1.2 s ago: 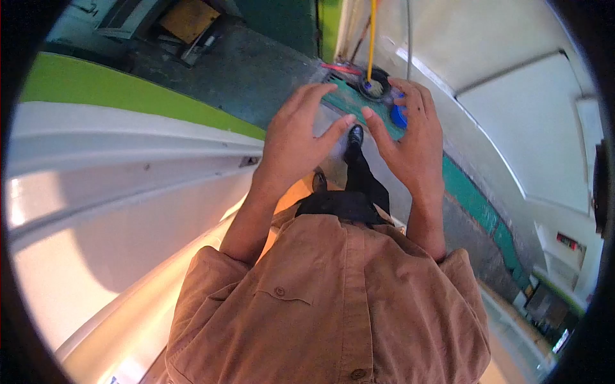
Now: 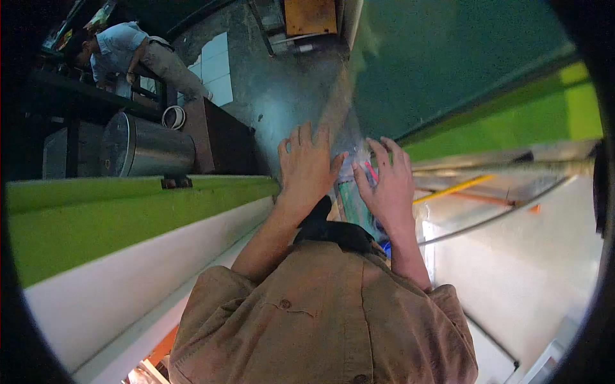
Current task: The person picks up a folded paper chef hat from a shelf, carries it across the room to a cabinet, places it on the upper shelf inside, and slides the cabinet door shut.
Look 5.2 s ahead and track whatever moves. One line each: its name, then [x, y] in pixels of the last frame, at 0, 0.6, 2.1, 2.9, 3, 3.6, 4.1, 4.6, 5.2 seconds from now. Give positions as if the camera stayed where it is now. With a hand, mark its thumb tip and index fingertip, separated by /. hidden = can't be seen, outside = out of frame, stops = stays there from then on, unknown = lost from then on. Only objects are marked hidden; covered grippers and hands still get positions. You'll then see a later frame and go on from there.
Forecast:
left hand: [339, 153]/[322, 122] [307, 66]/[296, 44] outside outside outside outside outside outside outside
right hand: [360, 166]/[376, 138] [337, 57]/[352, 36] outside outside outside outside outside outside outside

